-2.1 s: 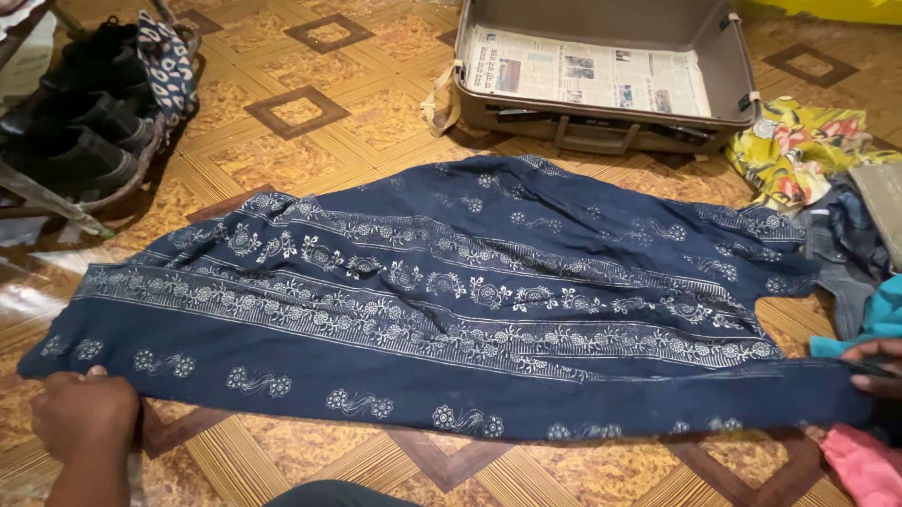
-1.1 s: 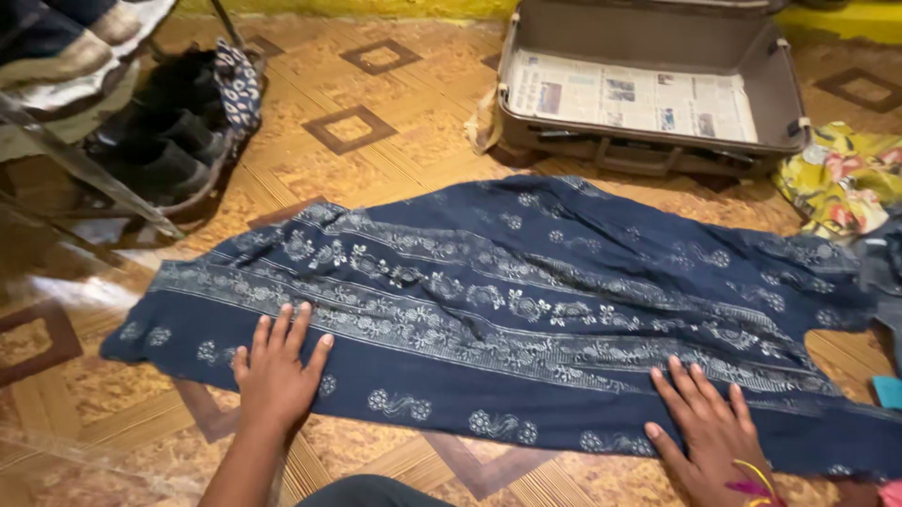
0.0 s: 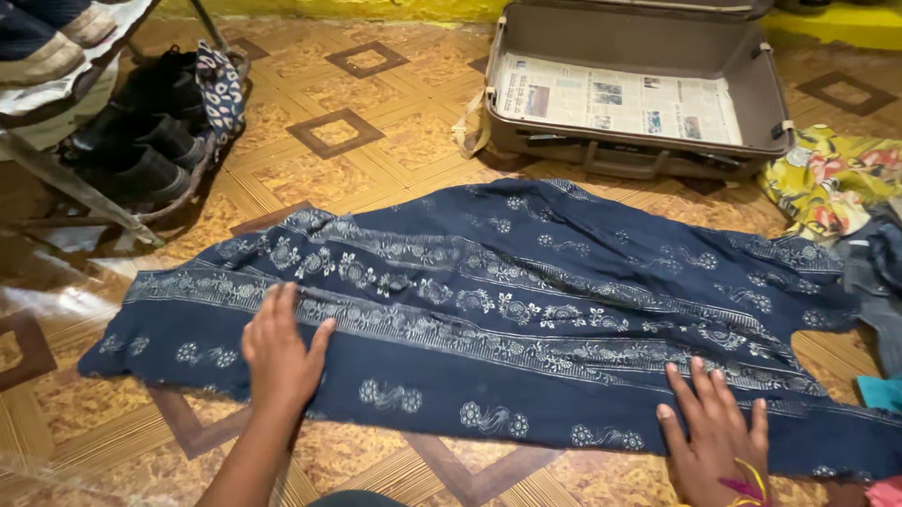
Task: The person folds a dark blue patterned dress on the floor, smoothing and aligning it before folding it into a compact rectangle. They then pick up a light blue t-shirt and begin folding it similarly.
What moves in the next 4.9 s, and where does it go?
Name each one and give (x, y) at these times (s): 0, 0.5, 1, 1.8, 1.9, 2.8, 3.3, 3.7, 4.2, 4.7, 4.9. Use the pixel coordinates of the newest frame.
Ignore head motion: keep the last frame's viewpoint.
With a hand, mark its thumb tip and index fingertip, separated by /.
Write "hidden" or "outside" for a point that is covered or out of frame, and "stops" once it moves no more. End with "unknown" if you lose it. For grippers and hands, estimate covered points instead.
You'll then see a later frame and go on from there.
dark blue patterned dress: (505, 327) (512, 340) (513, 340) (509, 335) (511, 338) (513, 357) (507, 355) (503, 348) (501, 351) (503, 345) (504, 342)
left hand: (334, 321)/(290, 286) (315, 359)/(271, 329) (136, 371)/(100, 364) (87, 380)/(45, 373) (121, 362)/(59, 351) (235, 429)/(191, 391) (286, 289)/(276, 261) (295, 294)/(289, 279) (340, 324)/(331, 299) (273, 230)/(227, 206) (318, 259)/(263, 229)
right hand: (667, 409)/(679, 362) (708, 404)/(720, 358) (659, 398)/(672, 352) (656, 394)/(668, 347) (656, 395)/(668, 347) (658, 433)/(676, 389) (561, 321)/(572, 275) (540, 313)/(551, 266) stops

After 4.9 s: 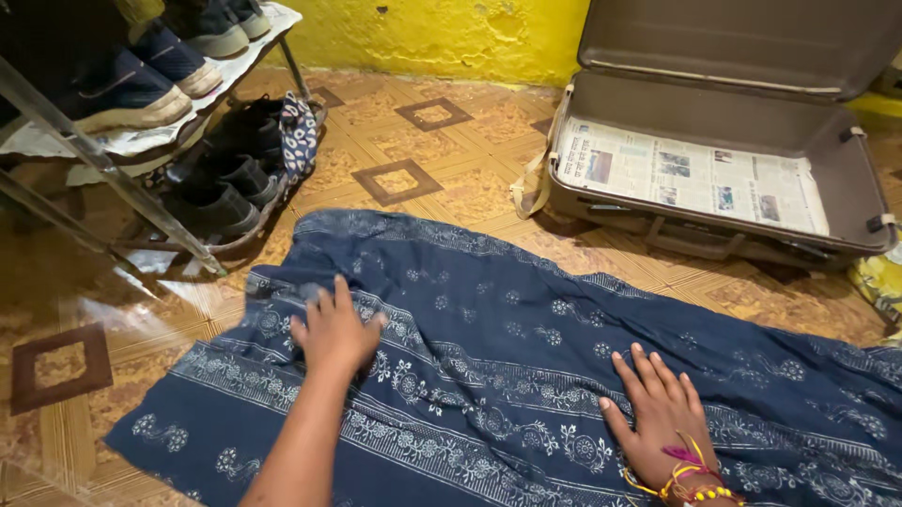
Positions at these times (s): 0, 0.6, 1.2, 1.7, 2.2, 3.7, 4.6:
dark blue patterned dress: (557, 425) (549, 425) (545, 423) (565, 423) (562, 416) (414, 366) (476, 375)
left hand: (374, 311)/(326, 276) (338, 375)/(287, 354) (353, 324)/(317, 303) (355, 253)/(335, 235) (363, 258)/(323, 234) (251, 363)/(208, 333) (271, 357)/(223, 334)
right hand: (603, 401)/(616, 347) (603, 408)/(618, 353) (694, 350)/(721, 308) (757, 351)/(782, 326) (757, 354)/(783, 322) (323, 275)/(305, 242) (583, 341)/(600, 296)

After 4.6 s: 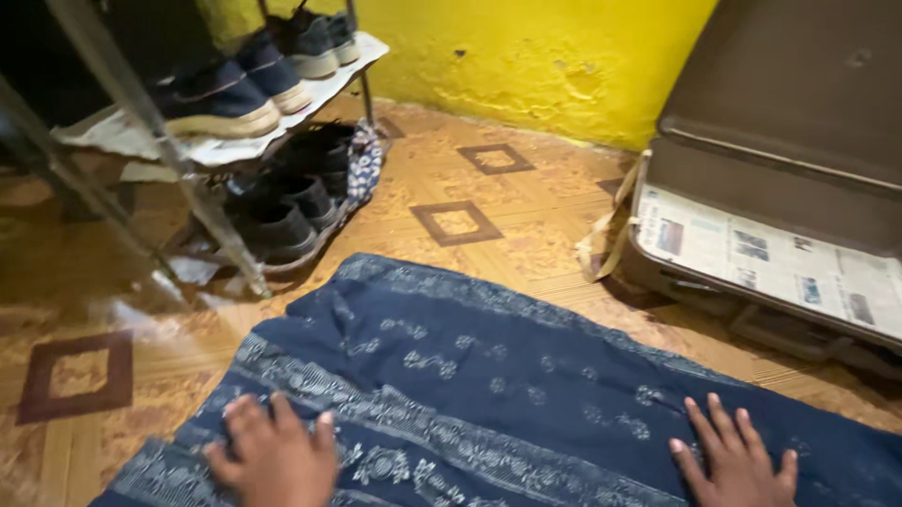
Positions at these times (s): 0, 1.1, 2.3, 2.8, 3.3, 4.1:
dark blue patterned dress: (564, 472) (594, 477) outside outside (588, 465) outside
left hand: (346, 413)/(299, 378) (438, 302)/(419, 271) (594, 391)/(574, 338) (478, 395)/(468, 348) (382, 293)/(398, 262) (322, 375)/(330, 340)
right hand: (673, 446)/(695, 398) (688, 456)/(712, 405) (796, 461)/(829, 415) (714, 468)/(744, 407) (793, 450)/(798, 408) outside

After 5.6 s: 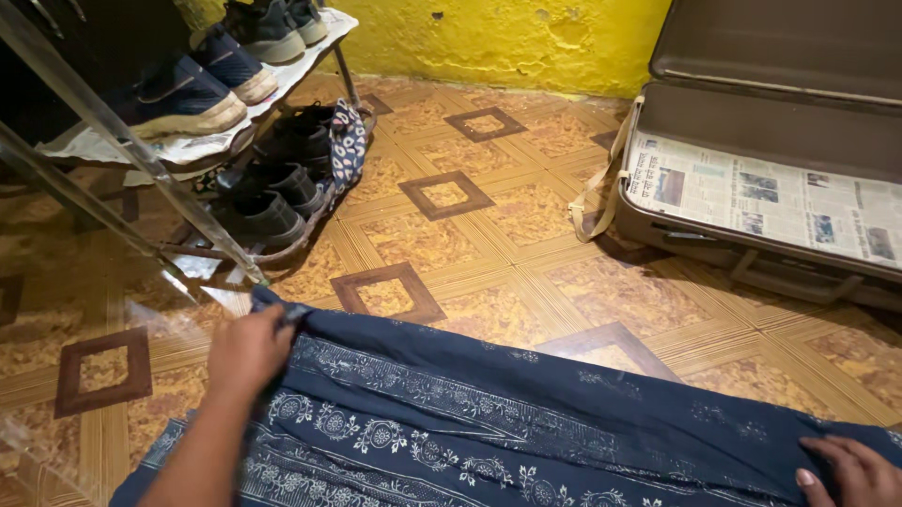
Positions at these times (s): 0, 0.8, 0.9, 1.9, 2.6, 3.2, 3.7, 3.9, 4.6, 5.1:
dark blue patterned dress: (564, 472) (564, 469) (566, 465) (570, 480) (603, 505) (613, 506) (604, 499) (607, 495) outside outside
left hand: (292, 321)/(280, 312) (247, 291)/(245, 298) (219, 287)/(228, 292) (192, 355)/(186, 366) (314, 421)/(336, 392) (518, 431)/(513, 372) (434, 399)/(411, 351) (423, 415)/(427, 384) (446, 407)/(415, 359) (448, 406)/(415, 361)
right hand: (793, 466)/(805, 435) (799, 463)/(802, 425) (797, 466)/(802, 427) (812, 480)/(807, 435) (797, 503)/(809, 497) (749, 481)/(758, 428) (762, 490)/(785, 435) outside outside (652, 483)/(651, 467)

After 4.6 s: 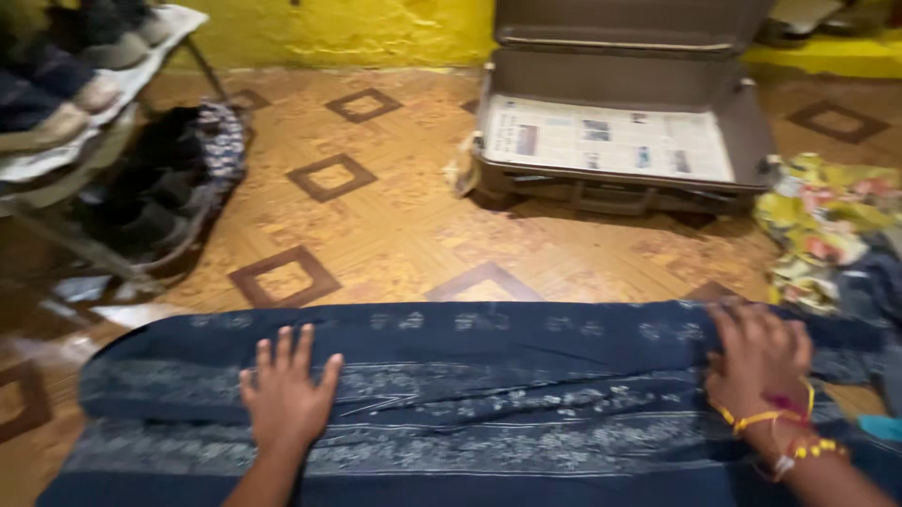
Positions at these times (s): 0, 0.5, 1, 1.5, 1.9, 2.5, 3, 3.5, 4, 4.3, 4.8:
dark blue patterned dress: (479, 415) (481, 418) (473, 415) (456, 409) (449, 416) (457, 423) (451, 431) (459, 420) (458, 400) (466, 402) (473, 390)
left hand: (336, 360)/(302, 325) (334, 357)/(298, 326) (280, 380)/(290, 342) (124, 360)/(117, 341) (192, 316)/(161, 285) (212, 467)/(215, 447) outside (66, 454)/(57, 431) (123, 403)/(99, 374) (168, 410)/(130, 388) (172, 414)/(134, 395)
right hand: (699, 358)/(702, 315) (505, 374)/(506, 363) (520, 337)/(525, 331) (517, 332)/(524, 322) (528, 313)/(542, 292) (481, 455)/(479, 432) (475, 473)/(481, 451) (513, 423)/(525, 423) (580, 434)/(602, 411) (623, 423)/(645, 424) (802, 427)/(816, 414)

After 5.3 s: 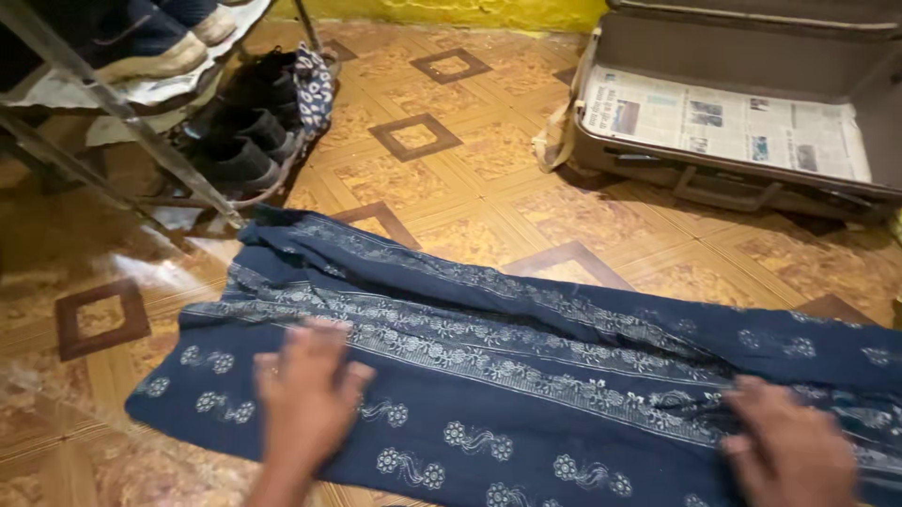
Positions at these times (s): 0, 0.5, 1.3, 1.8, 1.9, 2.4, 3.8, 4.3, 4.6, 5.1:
dark blue patterned dress: (543, 383) (525, 386) (522, 382) (520, 375) (514, 375) (521, 371) (523, 367) stops
left hand: (355, 376)/(332, 332) (235, 349)/(201, 324) (216, 358)/(215, 327) (236, 322)/(195, 291) (256, 324)/(221, 291) (369, 299)/(378, 252) (293, 262)/(293, 255) (284, 243)/(282, 230) (277, 239)/(279, 232) (266, 244)/(267, 236)
right hand: (728, 443)/(733, 389) (646, 455)/(654, 397) (648, 452)/(658, 395) (646, 452)/(657, 395) (635, 446)/(644, 383) (645, 374)/(661, 320) (670, 347)/(677, 337) (672, 336)/(681, 329) (672, 335)/(680, 327) (583, 324)/(589, 305)

